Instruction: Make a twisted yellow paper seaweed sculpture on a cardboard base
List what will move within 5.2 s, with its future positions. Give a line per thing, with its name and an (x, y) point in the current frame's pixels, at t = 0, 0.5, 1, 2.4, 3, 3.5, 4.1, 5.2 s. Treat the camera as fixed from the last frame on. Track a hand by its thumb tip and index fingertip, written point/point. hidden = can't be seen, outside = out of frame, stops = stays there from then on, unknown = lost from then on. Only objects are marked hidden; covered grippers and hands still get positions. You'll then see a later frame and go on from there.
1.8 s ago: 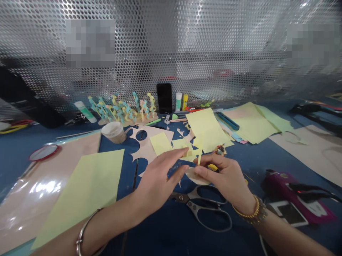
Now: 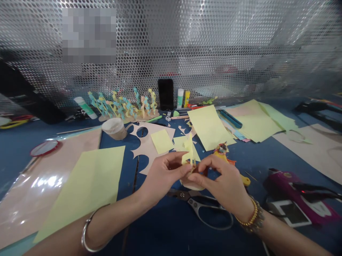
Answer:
yellow paper seaweed sculpture on round cardboard base: (191, 161) (190, 161) (194, 160) (192, 160) (188, 153) stops
yellow hot glue gun: (222, 156) (222, 156) (222, 156) (222, 156) (223, 160) (252, 149) (230, 159) (227, 157)
left hand: (193, 165)/(191, 155) (189, 164)/(187, 149) (193, 166)/(194, 159) (192, 167)/(191, 163) (187, 163)/(186, 161) stops
right hand: (193, 171)/(202, 173) (191, 171)/(192, 171) (196, 166)/(196, 167) (198, 163)/(197, 165) (221, 166)/(235, 163) (252, 157)/(242, 162) (222, 165)/(228, 187) (219, 165)/(225, 163)

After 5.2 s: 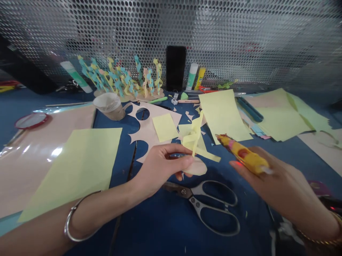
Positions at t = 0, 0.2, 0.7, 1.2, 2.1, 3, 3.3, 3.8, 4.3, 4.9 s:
yellow paper seaweed sculpture on round cardboard base: (195, 146) (197, 148) (209, 163) (207, 161) (207, 161) (209, 162) (209, 162) (223, 155) (223, 162) (218, 163)
yellow hot glue gun: (247, 158) (235, 158) (239, 151) (239, 151) (239, 151) (239, 151) (239, 151) hidden hidden hidden
left hand: (194, 158)/(193, 157) (196, 161)/(194, 160) (206, 177)/(204, 173) (205, 171)/(202, 168) (204, 170)/(203, 167) (207, 170)/(205, 169) (208, 171)/(204, 167) (184, 153)/(194, 144) (199, 162)/(209, 157) (208, 171)/(209, 165)
right hand: (234, 165)/(239, 162) (232, 167)/(242, 158) (215, 170)/(213, 170) (215, 169)/(214, 171) (213, 169)/(211, 170) (211, 167)/(209, 167) (211, 168)/(210, 167) (225, 158)/(226, 159) (223, 165)/(222, 166) (218, 168)/(218, 168)

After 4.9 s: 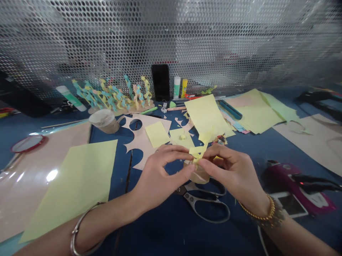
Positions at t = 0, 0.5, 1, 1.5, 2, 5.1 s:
yellow paper seaweed sculpture on round cardboard base: (200, 157) (192, 154) (189, 152) (190, 152) (185, 149) (180, 145)
left hand: (192, 165)/(194, 160) (193, 164)/(186, 159) (192, 162)/(184, 158) (192, 163)/(186, 157) (185, 160)/(181, 155) (180, 155)/(176, 152)
right hand: (201, 161)/(200, 162) (204, 155)/(202, 153) (201, 163)/(201, 164) (197, 163)/(194, 163) (217, 157)/(222, 147) unknown

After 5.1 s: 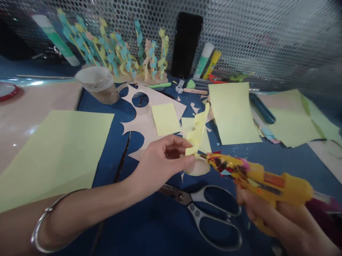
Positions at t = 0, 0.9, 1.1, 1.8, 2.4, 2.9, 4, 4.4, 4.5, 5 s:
yellow paper seaweed sculpture on round cardboard base: (197, 143) (207, 160) (215, 175) (216, 175) (214, 175) (214, 175) (218, 175) (222, 216) (207, 236) (192, 247)
left hand: (195, 157)/(188, 149) (207, 175)/(200, 162) (216, 193)/(208, 175) (216, 192)/(205, 181) (215, 191)/(205, 182) (211, 190)/(207, 181) (206, 192)/(211, 177) (197, 207)/(200, 179) (191, 210)/(190, 182) (198, 223)/(189, 197)

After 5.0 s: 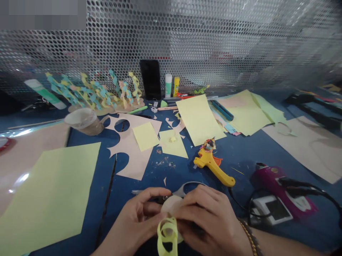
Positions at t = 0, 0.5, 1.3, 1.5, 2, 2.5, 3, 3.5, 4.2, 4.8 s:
yellow paper seaweed sculpture on round cardboard base: (169, 229) (168, 234) (172, 227) (174, 226) (171, 201) (165, 162) (166, 161) (168, 163) (170, 157) (163, 171)
left hand: (172, 210)/(170, 195) (173, 216)/(168, 200) (170, 221)/(169, 198) (171, 222)/(168, 198) (168, 211)/(166, 190) (163, 173)/(161, 158) (164, 168)/(165, 155) (162, 161)/(165, 154) (149, 148)/(162, 146) (161, 156)/(162, 147)
right hand: (180, 219)/(175, 218) (178, 226)/(171, 225) (174, 219)/(169, 219) (173, 228)/(167, 225) (178, 203)/(167, 209) (175, 156)/(171, 144) (170, 156)/(169, 158) (170, 155)/(171, 157) (174, 150)/(172, 151) (167, 164)/(165, 167)

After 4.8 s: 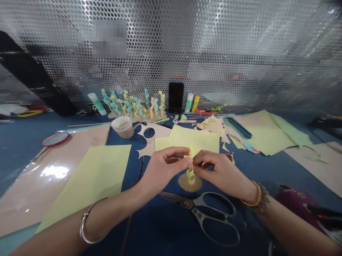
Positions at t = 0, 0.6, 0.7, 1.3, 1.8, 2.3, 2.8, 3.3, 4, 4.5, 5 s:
yellow paper seaweed sculpture on round cardboard base: (191, 173) (188, 172) (188, 173) (189, 173) (188, 172) (189, 176) (191, 172) (193, 168) (193, 168) (195, 179) (190, 169)
left hand: (192, 159)/(190, 152) (188, 153)/(186, 154) (189, 154)/(187, 154) (187, 152)/(186, 153) (188, 152)/(186, 154) (191, 157)/(189, 157) (187, 149)/(192, 150) (192, 141)/(193, 146) (195, 138)/(202, 142) (200, 146)/(201, 155) (194, 141)/(195, 146)
right hand: (193, 167)/(191, 170) (192, 169)/(186, 164) (191, 174)/(186, 166) (192, 178)/(186, 169) (188, 183)/(187, 176) (188, 172)/(188, 172) (191, 167)/(193, 173) (197, 157)/(193, 160) (196, 161)/(196, 163) (195, 169)/(191, 169) (194, 157)/(193, 153)

